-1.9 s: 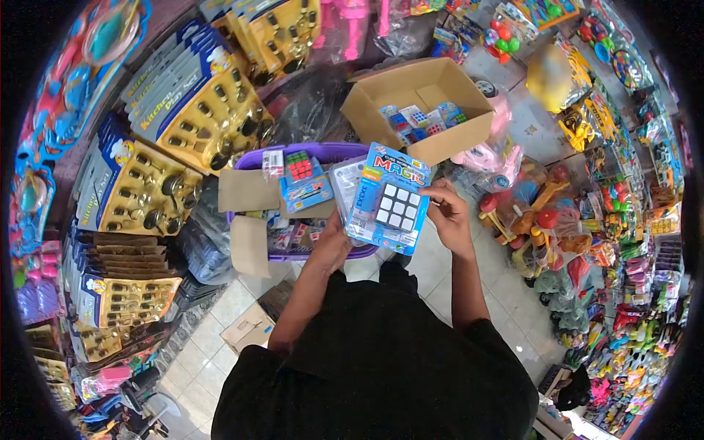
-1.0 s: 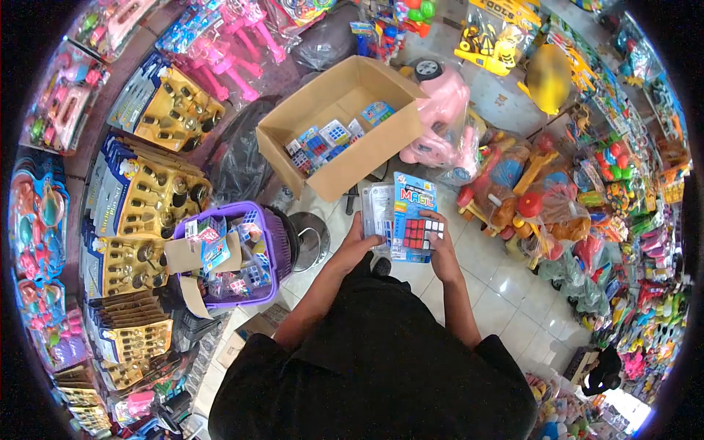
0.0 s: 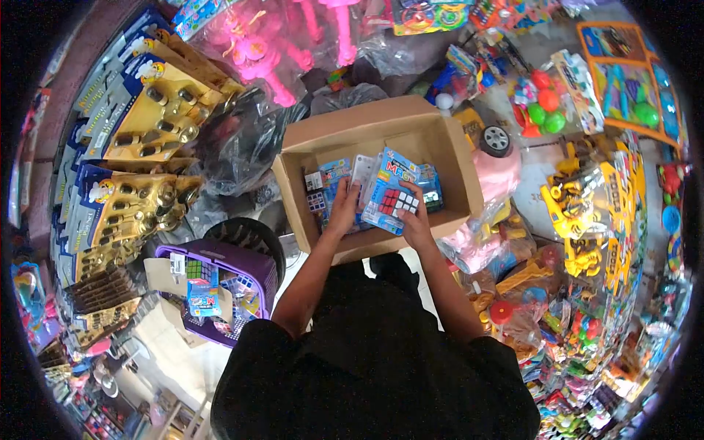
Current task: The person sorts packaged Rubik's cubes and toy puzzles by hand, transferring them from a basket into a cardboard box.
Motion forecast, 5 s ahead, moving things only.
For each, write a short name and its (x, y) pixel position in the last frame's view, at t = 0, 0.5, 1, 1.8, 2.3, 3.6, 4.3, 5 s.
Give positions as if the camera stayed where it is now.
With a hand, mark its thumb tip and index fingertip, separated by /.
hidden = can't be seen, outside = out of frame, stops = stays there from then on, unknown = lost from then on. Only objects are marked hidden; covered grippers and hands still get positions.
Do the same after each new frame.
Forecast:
blue Magic cube pack, white and red faces: (394, 192) (398, 178) (409, 181) (364, 159) (373, 158) (399, 155) (391, 154) (385, 154)
clear cube pack, orange face: (362, 181) (348, 167) (345, 165) (332, 162) (333, 161) (329, 165) stops
clear cube pack, red face: (385, 231) (384, 177) (394, 180) hidden hidden (357, 160) stops
left hand: (359, 183)/(360, 181) (348, 170)/(338, 162) (334, 166)/(330, 149) (343, 176)/(340, 160) (348, 180)/(342, 161) (358, 180)/(359, 157) (356, 180)/(354, 159) (360, 188)/(352, 167)
right hand: (398, 211)/(402, 184) (415, 180)/(399, 172) (424, 186)/(410, 178) (362, 169)/(364, 154) (372, 166)/(373, 157) (399, 163)/(413, 150) (398, 166)/(408, 144) (400, 164)/(407, 156)

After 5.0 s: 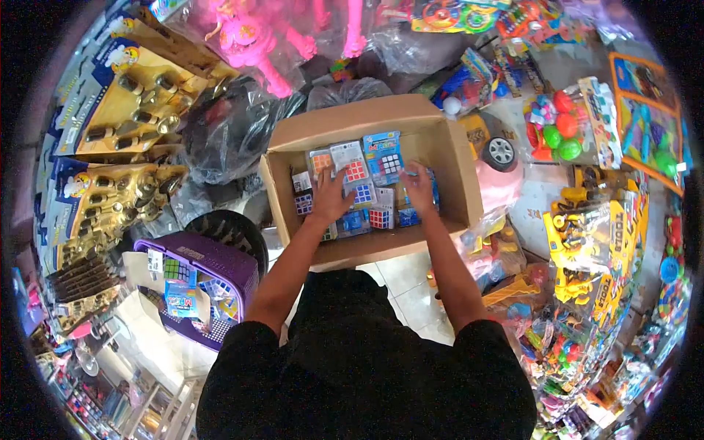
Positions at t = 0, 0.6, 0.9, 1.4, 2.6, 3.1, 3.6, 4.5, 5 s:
blue Magic cube pack, green face: (179, 286) (179, 286) (179, 286) (179, 286) (181, 287) (192, 286) (169, 303) (138, 295) (134, 299)
small wrapped cube with white label: (155, 262) (155, 262) (155, 262) (155, 262) (155, 262) (155, 262) (155, 262) (152, 277) (117, 333)
left hand: (353, 194)/(346, 171) (359, 307)/(354, 296) (327, 322)/(323, 311) (284, 346)/(284, 341) (155, 327)/(157, 311) (174, 312)/(162, 297) (182, 346)/(162, 323) (129, 322)/(129, 309) (117, 326)/(119, 304)
right hand: (400, 172)/(407, 164) (367, 322)/(363, 318) (353, 339)/(348, 334) (324, 341)/(329, 333) (175, 300)/(169, 284) (180, 304)/(175, 294) (165, 328)/(164, 312) (151, 291)/(145, 281) (122, 349)/(110, 337)

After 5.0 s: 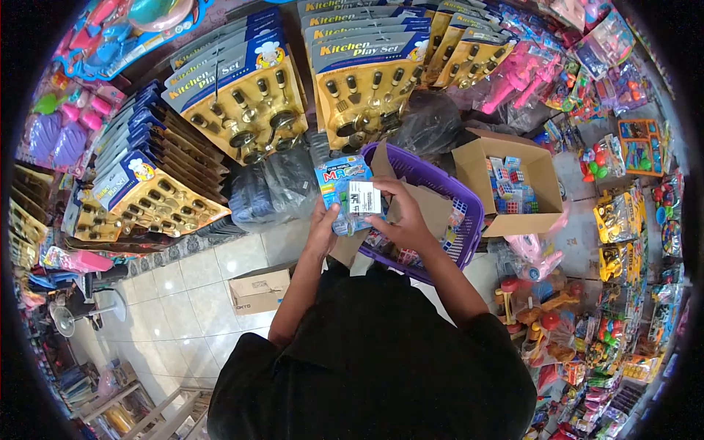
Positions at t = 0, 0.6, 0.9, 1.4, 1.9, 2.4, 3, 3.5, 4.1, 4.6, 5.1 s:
blue Magic cube pack, green face: (345, 195) (307, 194) (290, 193) (325, 190) (475, 240) (525, 271) (546, 235) (537, 195) (531, 197) hidden hidden
small wrapped cube with white label: (364, 198) (304, 200) (286, 201) (330, 202) hidden hidden hidden hidden hidden hidden hidden
blue Magic cube pack, red and blue faces: hidden (353, 189) (358, 186) (435, 194) (550, 279) (565, 309) (583, 253) (577, 206) (564, 171) (553, 168) (547, 168)
small cardboard box with open flaps: (396, 207) (380, 206) (385, 208) (400, 196) stops
left hand: (335, 202)/(336, 185) (283, 208)/(286, 190) (265, 209)/(269, 192) (311, 211)/(311, 188) (493, 274)/(486, 246) (533, 299)/(532, 277) (554, 253)/(549, 230) (547, 206)/(537, 193) (537, 183)/(530, 181) (524, 179)/(526, 185) (531, 187)/(526, 194)
right hand: (370, 219)/(377, 186) (374, 231)/(347, 211) (371, 228)/(353, 215) (456, 208)/(454, 190) (542, 296)/(542, 275) (553, 324)/(554, 308) (577, 272)/(563, 256) (575, 223)/(561, 213) (562, 180)/(554, 179) (548, 181)/(542, 179) (547, 177)/(538, 182)

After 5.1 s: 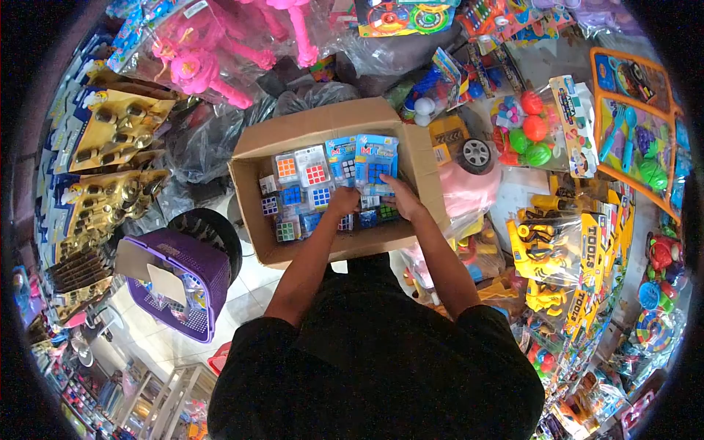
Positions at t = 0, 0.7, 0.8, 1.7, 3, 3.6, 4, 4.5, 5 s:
blue Magic cube pack, red and blue faces: (377, 163) (388, 142) (391, 143) (375, 158) (376, 152) stops
left hand: (362, 190)/(360, 199) (357, 205)/(359, 189) (358, 205)/(359, 188) (365, 180)/(364, 159) (304, 232)/(299, 218) (304, 303)/(304, 292) (287, 312)/(282, 302) (273, 342)/(270, 332) (249, 359)/(253, 350)
right hand: (384, 176)/(379, 178) (390, 168)/(411, 149) (393, 170)/(413, 151) (378, 175)/(386, 172) (366, 163)/(378, 143) (324, 296)/(328, 293) (331, 310)/(333, 308) (282, 347)/(284, 341) (266, 346)/(267, 340)

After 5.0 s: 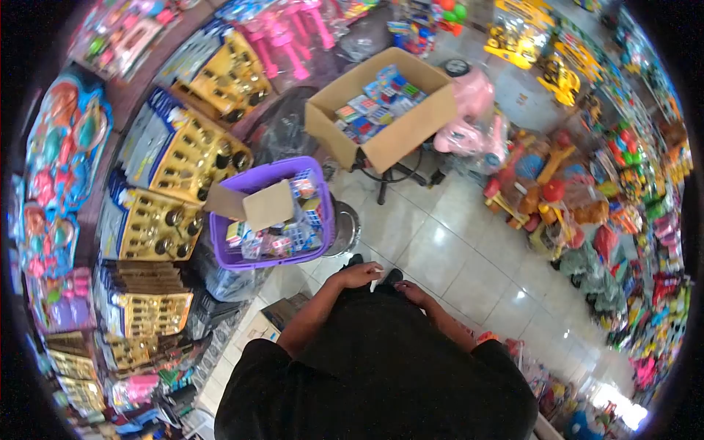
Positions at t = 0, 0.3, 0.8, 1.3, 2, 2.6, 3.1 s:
small cardboard box with open flaps: (254, 205) (254, 205) (236, 203) (174, 199) stops
blue Magic cube pack, white face: hidden hidden hidden (246, 207) (210, 203) (192, 205) (228, 208)
clear cube pack, yellow face: hidden (239, 231) (239, 231) (239, 231) (258, 235) (262, 219) (261, 212)
left hand: (382, 275)/(382, 270) (321, 248)/(326, 239) (260, 229)/(252, 205) (239, 207)/(242, 202) (198, 215)/(202, 206) (179, 219)/(187, 206) (219, 218)/(222, 203)
right hand: (396, 285)/(394, 284) (364, 250)/(358, 250) (279, 229)/(283, 215) (258, 215)/(260, 195) (243, 239)/(250, 222) (260, 210)/(257, 201) (251, 190)/(249, 182)

